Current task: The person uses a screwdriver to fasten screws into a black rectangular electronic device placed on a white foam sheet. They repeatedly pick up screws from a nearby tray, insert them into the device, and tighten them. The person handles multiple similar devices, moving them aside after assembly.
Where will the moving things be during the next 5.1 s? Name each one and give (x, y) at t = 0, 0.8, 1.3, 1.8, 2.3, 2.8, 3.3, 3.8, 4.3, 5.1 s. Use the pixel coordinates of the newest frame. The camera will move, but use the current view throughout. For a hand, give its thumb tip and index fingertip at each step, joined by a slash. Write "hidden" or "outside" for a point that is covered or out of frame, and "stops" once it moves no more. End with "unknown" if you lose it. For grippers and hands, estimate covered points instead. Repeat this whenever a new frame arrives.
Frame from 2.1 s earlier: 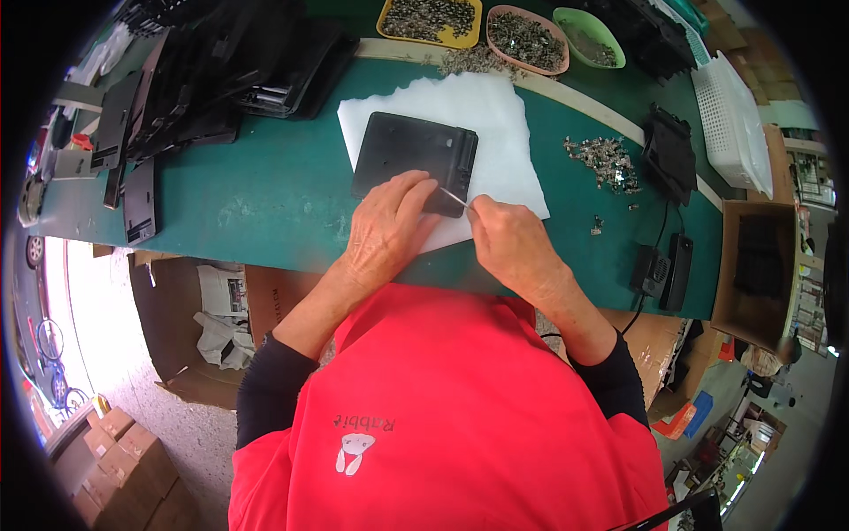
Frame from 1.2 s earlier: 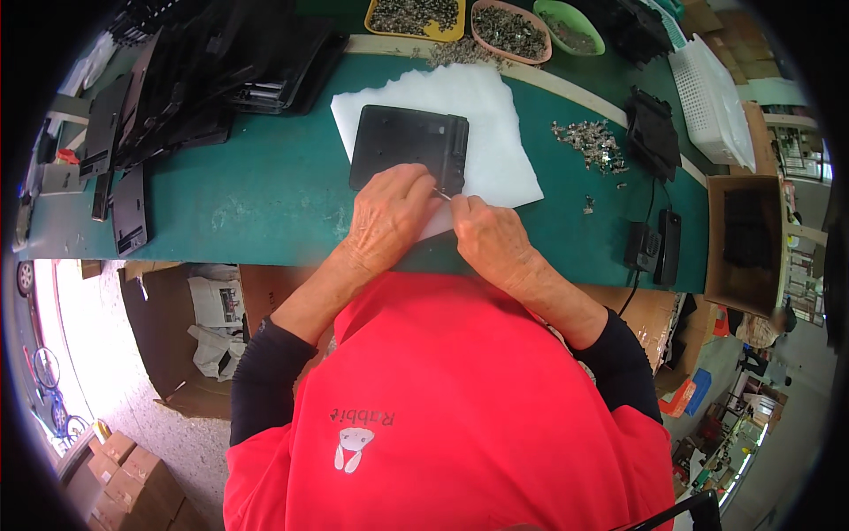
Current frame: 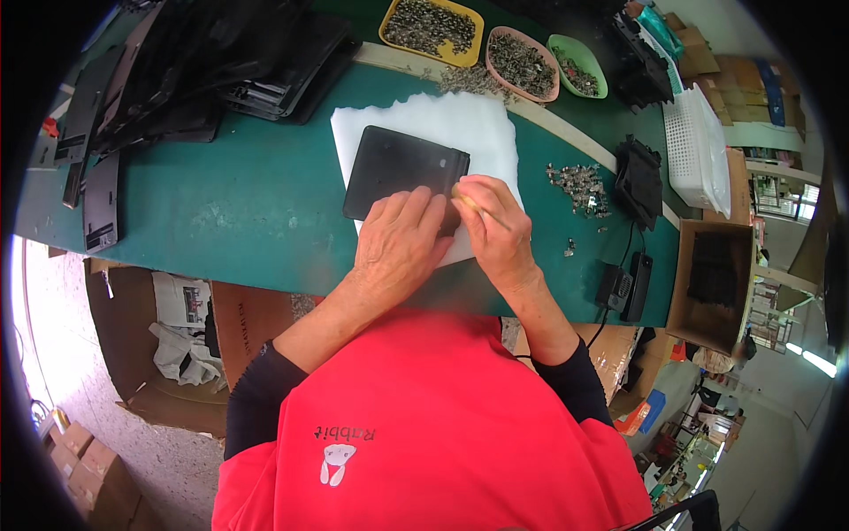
black rectangular plastic device: (405, 178) (404, 180) (405, 177) (403, 179) (381, 176) (481, 123) (649, 193) (644, 170) (635, 164) (647, 168)
black rectangular plastic device: (102, 200) (102, 200) (102, 200) (102, 200) (102, 200) (102, 200) (102, 200) (102, 200) (102, 200) (123, 192)
yellow-handled screwdriver: (479, 208) (480, 127) (505, 135) (512, 138) (474, 129) (522, 188) (623, 197) (674, 206) hidden hidden
left hand: (439, 238)/(444, 199) (450, 232)/(456, 190) (446, 230)/(458, 190) (452, 230)/(457, 187) (431, 230)/(435, 196) (496, 212)/(522, 181) (622, 245)/(644, 234) (520, 214)/(531, 190) (456, 209)/(454, 187) (102, 220)/(97, 205)
right hand: (458, 201)/(461, 188) (457, 133)/(469, 128) (481, 135)/(483, 134) (484, 132)/(483, 138) (457, 126)/(453, 133) (540, 153)/(511, 149) (642, 222)/(630, 202) (666, 188)/(662, 199) (656, 186)/(657, 196) (679, 195)/(668, 193)

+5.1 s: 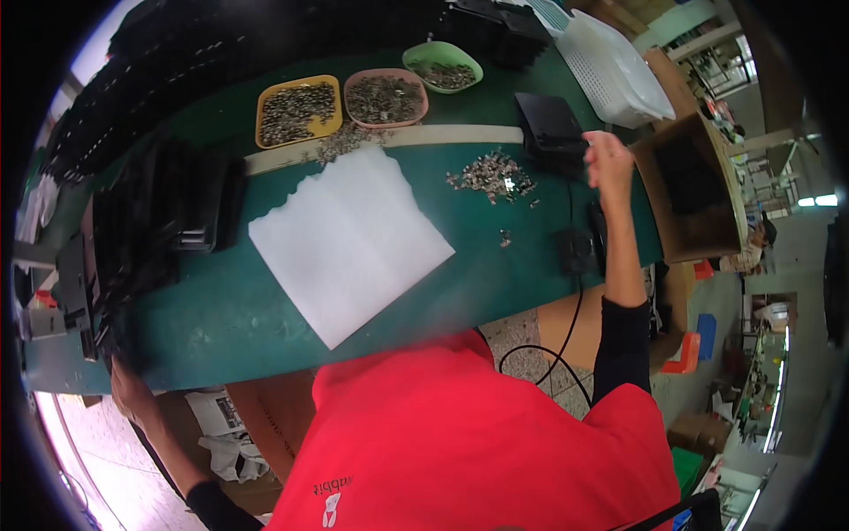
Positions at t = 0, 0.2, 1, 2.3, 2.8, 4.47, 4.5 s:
black rectangular plastic device: (130, 339) (174, 339) (333, 297) (365, 270) (367, 275) stops
yellow-handled screwdriver: hidden hidden (466, 163) (398, 228) (408, 219) (399, 190) (398, 191)
left hand: (122, 364)/(113, 354) (143, 386)/(132, 371) (297, 308)/(301, 304) (384, 255)/(371, 233) stops
right hand: (592, 133)/(583, 137) (512, 189)/(510, 185) (461, 172)/(469, 171) (398, 226)/(397, 219) (401, 218)/(402, 214) (399, 205)/(411, 209) (399, 204)/(411, 208)

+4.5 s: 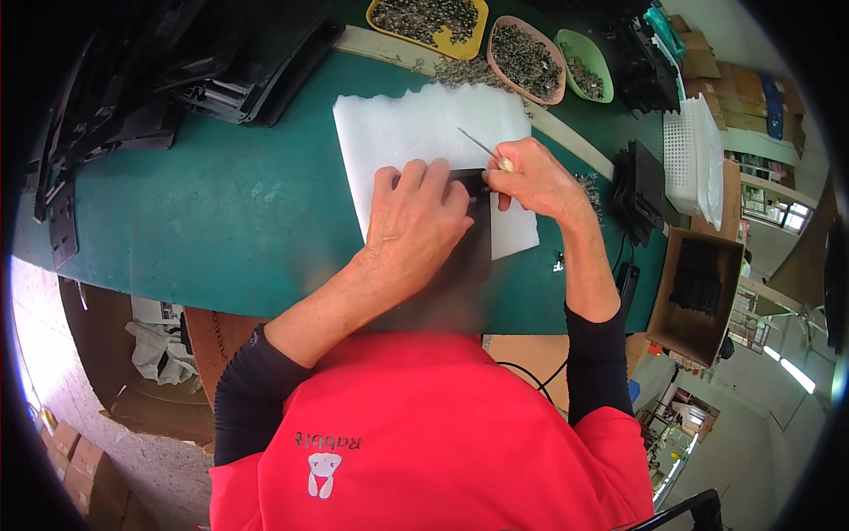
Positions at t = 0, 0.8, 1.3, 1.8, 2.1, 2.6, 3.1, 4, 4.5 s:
black rectangular plastic device: (438, 247) (437, 248) (433, 243) (432, 245) (430, 245) (434, 244) (452, 254) (457, 260) (458, 252)
yellow-handled screwdriver: (497, 159) (517, 167) (501, 176) (458, 192) (457, 186) (451, 180) (449, 190) (458, 189) (463, 188)
left hand: (449, 226)/(452, 195) (451, 227)/(450, 197) (442, 224)/(432, 203) (435, 224)/(435, 176) (434, 218)/(434, 172) (436, 226)/(434, 175) (438, 218)/(428, 188) (450, 219)/(435, 201) (441, 210)/(430, 174)
right hand: (493, 175)/(498, 184) (484, 178)/(492, 185) (491, 186)/(492, 173) (471, 229)/(467, 190) (459, 225)/(461, 184) (466, 217)/(465, 194) (460, 228)/(462, 184) (450, 224)/(453, 219) (487, 221)/(474, 184)

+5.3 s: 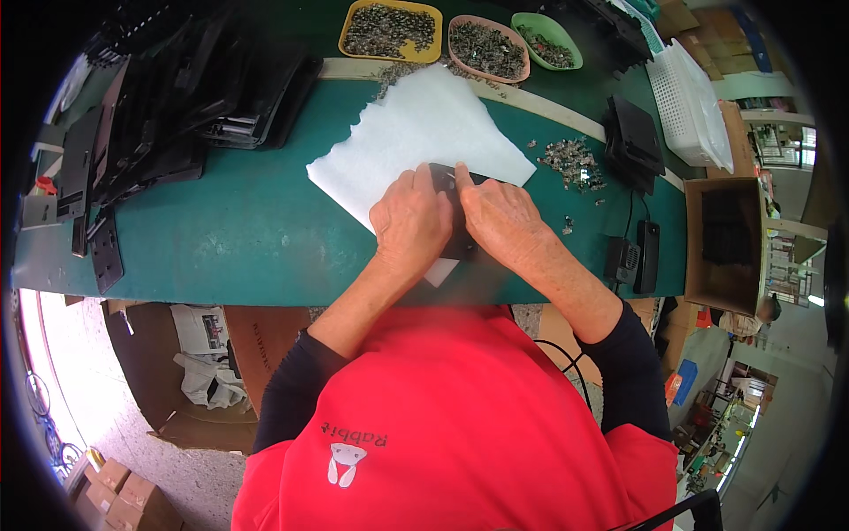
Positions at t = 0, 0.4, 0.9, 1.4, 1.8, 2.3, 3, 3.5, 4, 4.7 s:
black rectangular plastic device: (463, 231) (462, 233) (460, 223) (409, 253) (409, 253) (409, 253) (408, 251) (379, 191) stops
yellow-handled screwdriver: (455, 179) (459, 180) (464, 181) (466, 162) (463, 163) (449, 161) (438, 172) (421, 162) (415, 152) (414, 169)
white foam sheet: (423, 159) (423, 159) (424, 154) (433, 188) stops
left hand: (439, 199)/(426, 168) (440, 201)/(428, 169) (442, 193)/(428, 180) (392, 135)/(388, 125) (376, 100)/(365, 99) (414, 152)/(413, 153) (445, 287)/(433, 230) (388, 264)/(398, 251) (373, 240)/(382, 226) (365, 231)/(381, 216)
right hand: (474, 200)/(471, 174) (470, 191)/(474, 187) (473, 182)/(469, 176) (460, 171)/(465, 153) (459, 173)/(465, 158) (421, 159)/(415, 156) (416, 180)/(416, 179) (420, 170)/(424, 163) (444, 148)/(440, 152) (431, 162)/(432, 156)

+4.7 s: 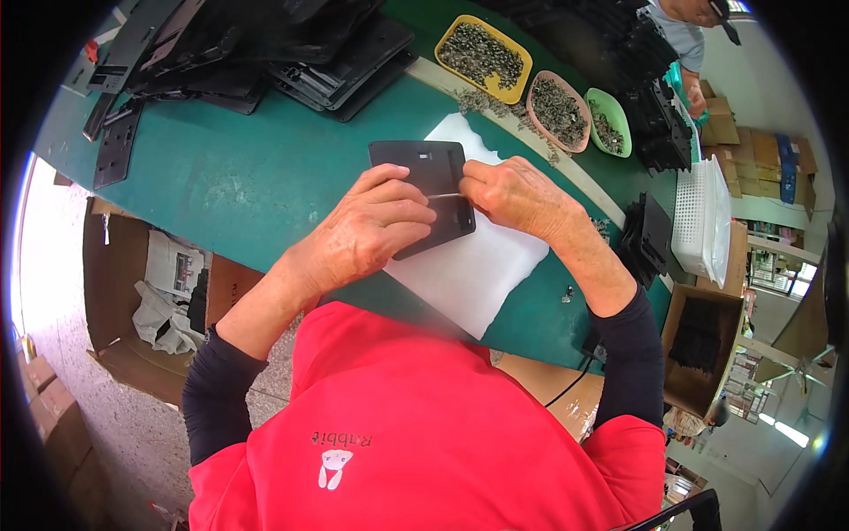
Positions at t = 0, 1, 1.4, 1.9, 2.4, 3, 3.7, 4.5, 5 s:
black rectangular plastic device: (422, 198) (431, 220) (430, 222) (425, 223) (422, 214) (425, 226) (428, 223) (433, 225) (437, 226)
yellow-handled screwdriver: (458, 195) (472, 195) (466, 195) (465, 196) (479, 199) (495, 204) (501, 204) (504, 194) (473, 217)
left hand: (397, 237)/(420, 229) (443, 233)/(459, 196) (439, 232)/(457, 196) (440, 234)/(459, 198) (441, 224)/(461, 191) (472, 90)/(479, 84) (468, 75)/(466, 74) (433, 172)/(436, 163) (423, 217)/(429, 200)
right hand: (475, 194)/(479, 190) (487, 223)/(480, 196) (483, 226)/(474, 196) (486, 228)/(476, 193) (478, 213)/(477, 211) (481, 204)/(484, 206) (484, 200)/(490, 206) (491, 192)/(491, 191) (449, 216)/(448, 216)

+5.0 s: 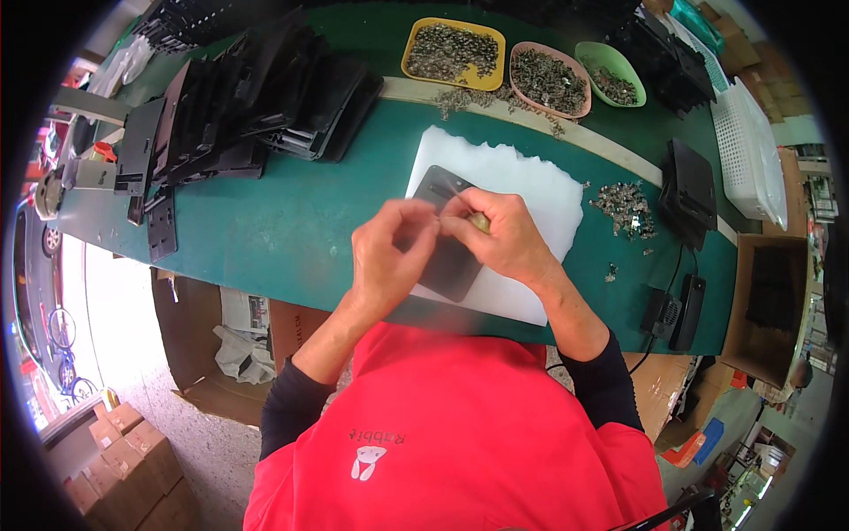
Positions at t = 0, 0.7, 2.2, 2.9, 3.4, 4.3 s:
black rectangular plastic device: (442, 235) (440, 239) (428, 252) (428, 252) (430, 251) (435, 208)
yellow-handled screwdriver: (476, 218) (494, 205) (445, 213) (444, 211) (469, 215) (517, 224)
white foam sheet: (491, 226) (491, 226) (491, 226) (491, 226) (491, 226) (483, 209)
left hand: (429, 229)/(428, 213) (416, 199)/(414, 196) (420, 200)/(418, 198) (422, 200)/(425, 195) (418, 202)/(426, 195) (460, 269)/(472, 255)
right hand: (450, 223)/(452, 223) (476, 222)/(496, 221) (481, 245)/(451, 216) (475, 239)/(447, 210) (464, 238)/(446, 208) (526, 237)/(522, 238)

